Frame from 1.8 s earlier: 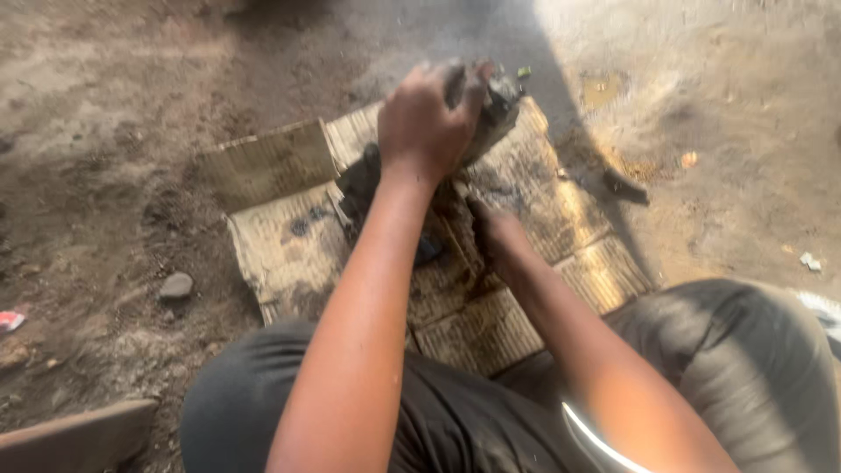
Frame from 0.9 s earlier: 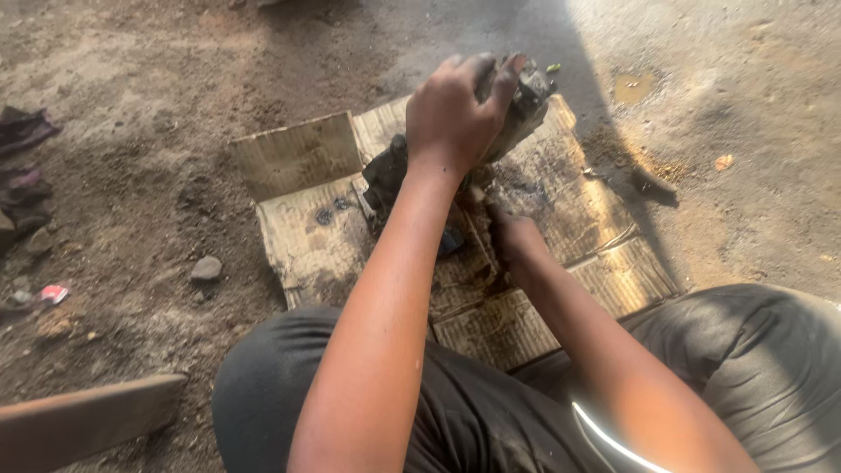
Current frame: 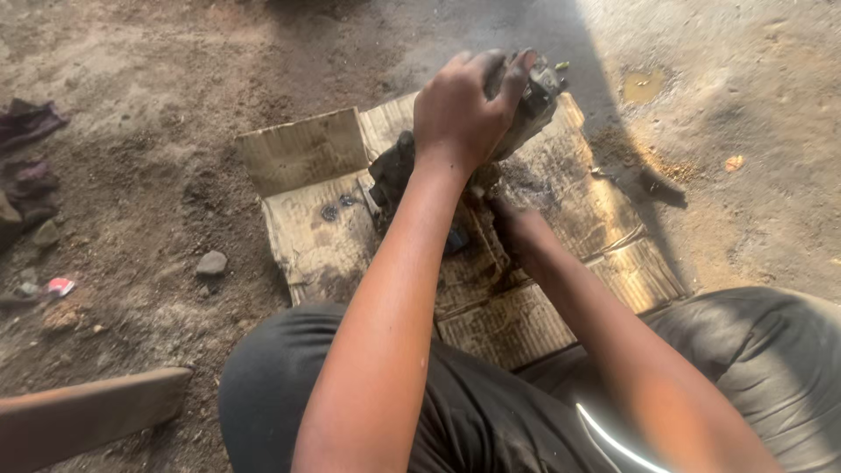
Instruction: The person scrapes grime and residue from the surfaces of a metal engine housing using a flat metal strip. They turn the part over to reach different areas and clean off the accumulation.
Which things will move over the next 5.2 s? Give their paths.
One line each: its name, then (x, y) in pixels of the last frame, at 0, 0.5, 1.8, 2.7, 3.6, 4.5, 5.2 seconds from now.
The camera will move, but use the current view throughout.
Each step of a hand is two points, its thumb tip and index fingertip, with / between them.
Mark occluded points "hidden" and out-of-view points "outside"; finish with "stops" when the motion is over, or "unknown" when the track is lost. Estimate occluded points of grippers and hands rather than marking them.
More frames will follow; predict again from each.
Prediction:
grimy metal engine housing: (501, 145) (492, 151) (499, 149) (500, 142) (488, 145) (474, 130) (469, 119)
flat metal scraper strip: (480, 192) (492, 186) (488, 183) (509, 171) (497, 189) (515, 151) (514, 132)
left hand: (526, 63)/(502, 62) (522, 68)/(498, 70) (530, 70)/(504, 67) (528, 66)/(502, 66) (523, 66)/(502, 65) (496, 37)/(476, 66) (478, 12)/(435, 65)
right hand: (493, 198)/(507, 236) (500, 194)/(529, 229) (494, 183)/(531, 210) (512, 174)/(529, 190) (501, 185)/(518, 202) (522, 158)/(545, 189) (532, 144)/(545, 171)

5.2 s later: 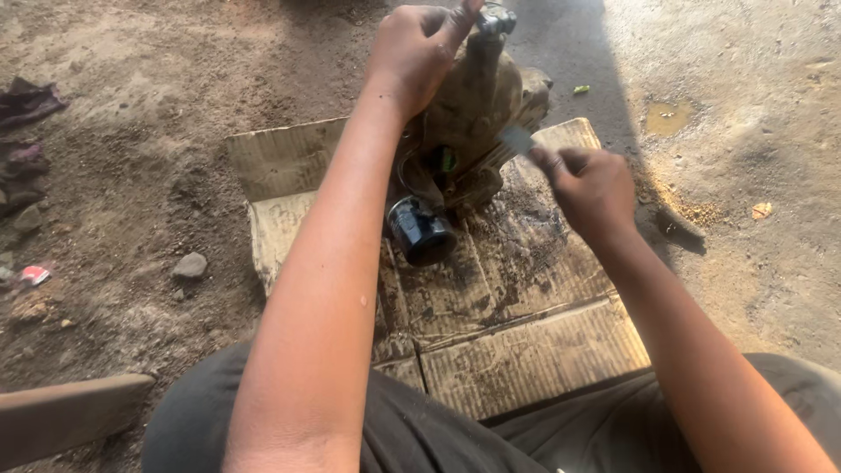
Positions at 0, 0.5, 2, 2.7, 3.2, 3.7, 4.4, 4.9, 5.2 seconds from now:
flat metal scraper strip: (520, 142) (487, 180) (493, 185) (473, 194) (471, 203) (498, 188) (494, 184) (477, 194) (471, 197)
left hand: (482, 4)/(434, 61) (478, 6)/(443, 66) (504, 27)/(475, 49) (516, 31)/(491, 54) (509, 40)/(485, 57) (510, 23)/(494, 50) (515, 12)/(489, 59) (515, 25)/(493, 64) (515, 21)/(490, 63)
right hand: (539, 157)/(552, 188) (496, 182)/(507, 203) (504, 185)/(493, 195) (491, 217)/(499, 219) (493, 228)/(514, 239) (514, 205)/(503, 206) (515, 194)/(504, 195) (507, 202)/(507, 200) (484, 211)/(489, 208)

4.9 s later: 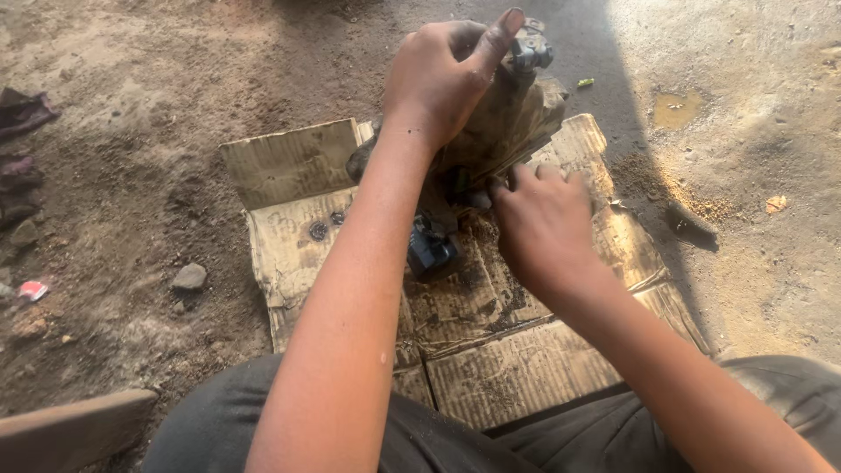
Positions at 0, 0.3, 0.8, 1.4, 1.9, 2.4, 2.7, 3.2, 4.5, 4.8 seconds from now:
grimy metal engine housing: (481, 138) (481, 132) (482, 138) (483, 141) (476, 151) (486, 142) (496, 153) (491, 146) (485, 153) (479, 166)
flat metal scraper strip: (478, 200) (472, 203) (471, 215) (462, 207) (456, 213) (473, 215) (478, 211) (486, 204) (495, 211) (519, 200)
left hand: (516, 24)/(493, 64) (516, 20)/(490, 63) (510, 23)/(474, 75) (514, 23)/(491, 72) (512, 42)/(497, 83) (525, 11)/(497, 69) (554, 37)/(530, 76) (544, 22)/(518, 50) (526, 29)/(491, 92) (496, 47)/(488, 80)
right hand: (510, 208)/(510, 205) (486, 218)/(491, 214) (481, 222)/(481, 224) (474, 215)/(475, 229) (461, 222)/(464, 228) (472, 221)/(484, 210) (463, 211)/(461, 208) (493, 201)/(487, 224) (486, 218)/(478, 237) (527, 205)/(519, 229)

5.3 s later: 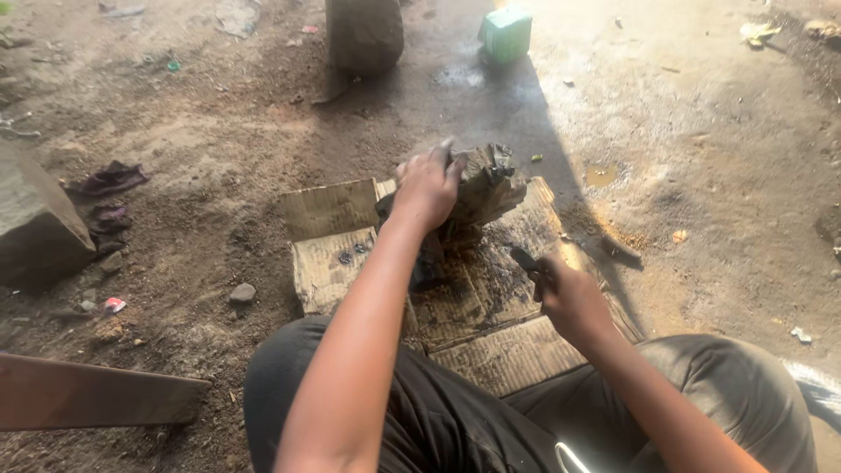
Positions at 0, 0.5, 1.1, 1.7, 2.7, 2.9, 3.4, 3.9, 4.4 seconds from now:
grimy metal engine housing: (468, 205) (471, 215) (495, 215) (501, 227) (516, 229) (519, 227) (515, 228) (516, 228) (505, 229)
flat metal scraper strip: (524, 260) (525, 295) (571, 237) (570, 212) (567, 226) (562, 229) (563, 227) (577, 223) (579, 213)
left hand: (463, 156)/(447, 137) (443, 250)/(398, 207) (512, 232)/(487, 182) (545, 266)/(528, 211) (542, 257)/(520, 203) (541, 257)/(521, 201) (544, 254)/(523, 202) (538, 249)/(516, 200) (535, 251)/(515, 200)
right hand: (539, 277)/(537, 271) (536, 309)/(536, 298) (579, 239)/(575, 246) (574, 214)/(575, 224) (571, 232)/(566, 238) (562, 238)/(555, 242) (560, 226)/(557, 239) (573, 232)/(568, 245) (578, 223)/(569, 235)

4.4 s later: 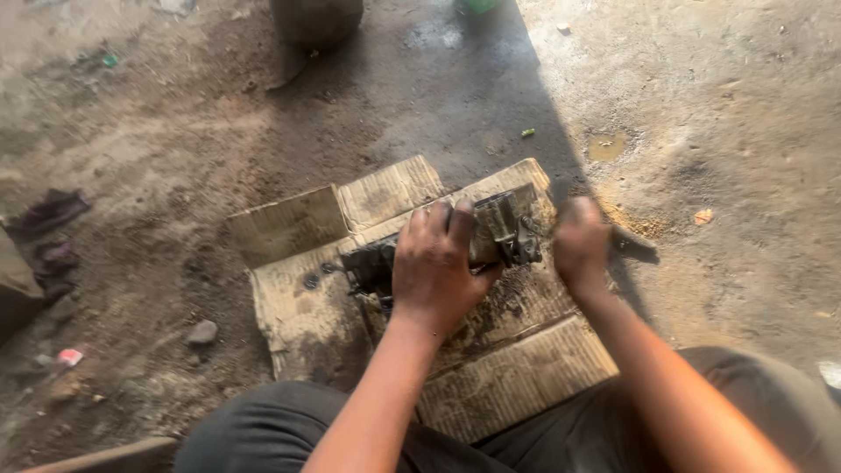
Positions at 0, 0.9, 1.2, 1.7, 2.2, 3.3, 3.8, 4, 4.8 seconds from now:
flat metal scraper strip: (561, 197) (546, 220) (600, 169) (532, 218) (531, 197) (528, 236) (527, 237) (527, 225) (535, 215)
left hand: (501, 268)/(466, 206) (503, 272)/(469, 206) (508, 271)/(469, 215) (509, 261)/(462, 203) (510, 259)/(462, 204) (500, 258)/(457, 211) (499, 255)/(450, 200) (500, 253)/(451, 200) (507, 261)/(465, 210)
right hand: (561, 210)/(551, 225) (524, 229)/(539, 226) (568, 208)/(555, 207) (541, 220)/(537, 237) (532, 211)/(523, 235) (532, 243)/(522, 248) (534, 238)/(525, 233) (535, 234)/(526, 244) (526, 222)/(523, 231)

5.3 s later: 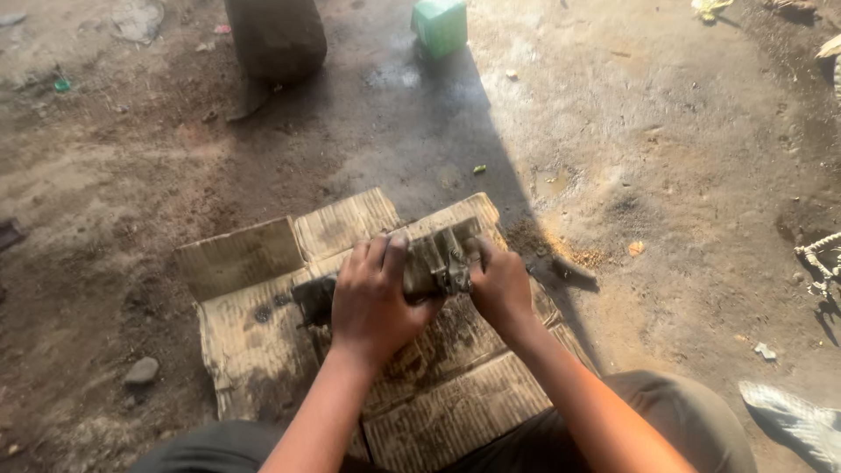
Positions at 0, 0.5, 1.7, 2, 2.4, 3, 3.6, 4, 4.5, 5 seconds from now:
grimy metal engine housing: (407, 269) (406, 274) (404, 271) (401, 272) (387, 264) (401, 261) (392, 264) (392, 262) (394, 261) (391, 270)
flat metal scraper strip: (473, 247) (472, 250) (464, 245) (462, 245) (490, 232) (502, 219) (462, 256) (463, 250) (443, 283) (447, 277)
left hand: (449, 296)/(400, 249) (445, 293)/(400, 250) (440, 294)/(393, 242) (436, 291)/(398, 242) (419, 283)/(377, 241) (430, 290)/(388, 236) (429, 283)/(385, 236) (407, 276)/(390, 215) (407, 276)/(395, 189) (412, 279)/(394, 197)
right hand: (473, 265)/(466, 263) (473, 274)/(465, 268) (470, 272)/(463, 265) (463, 252)/(462, 267) (500, 244)/(492, 248) (508, 222)/(506, 247) (470, 254)/(455, 272) (465, 260)/(465, 278) (447, 282)/(450, 289) (453, 277)/(451, 278)

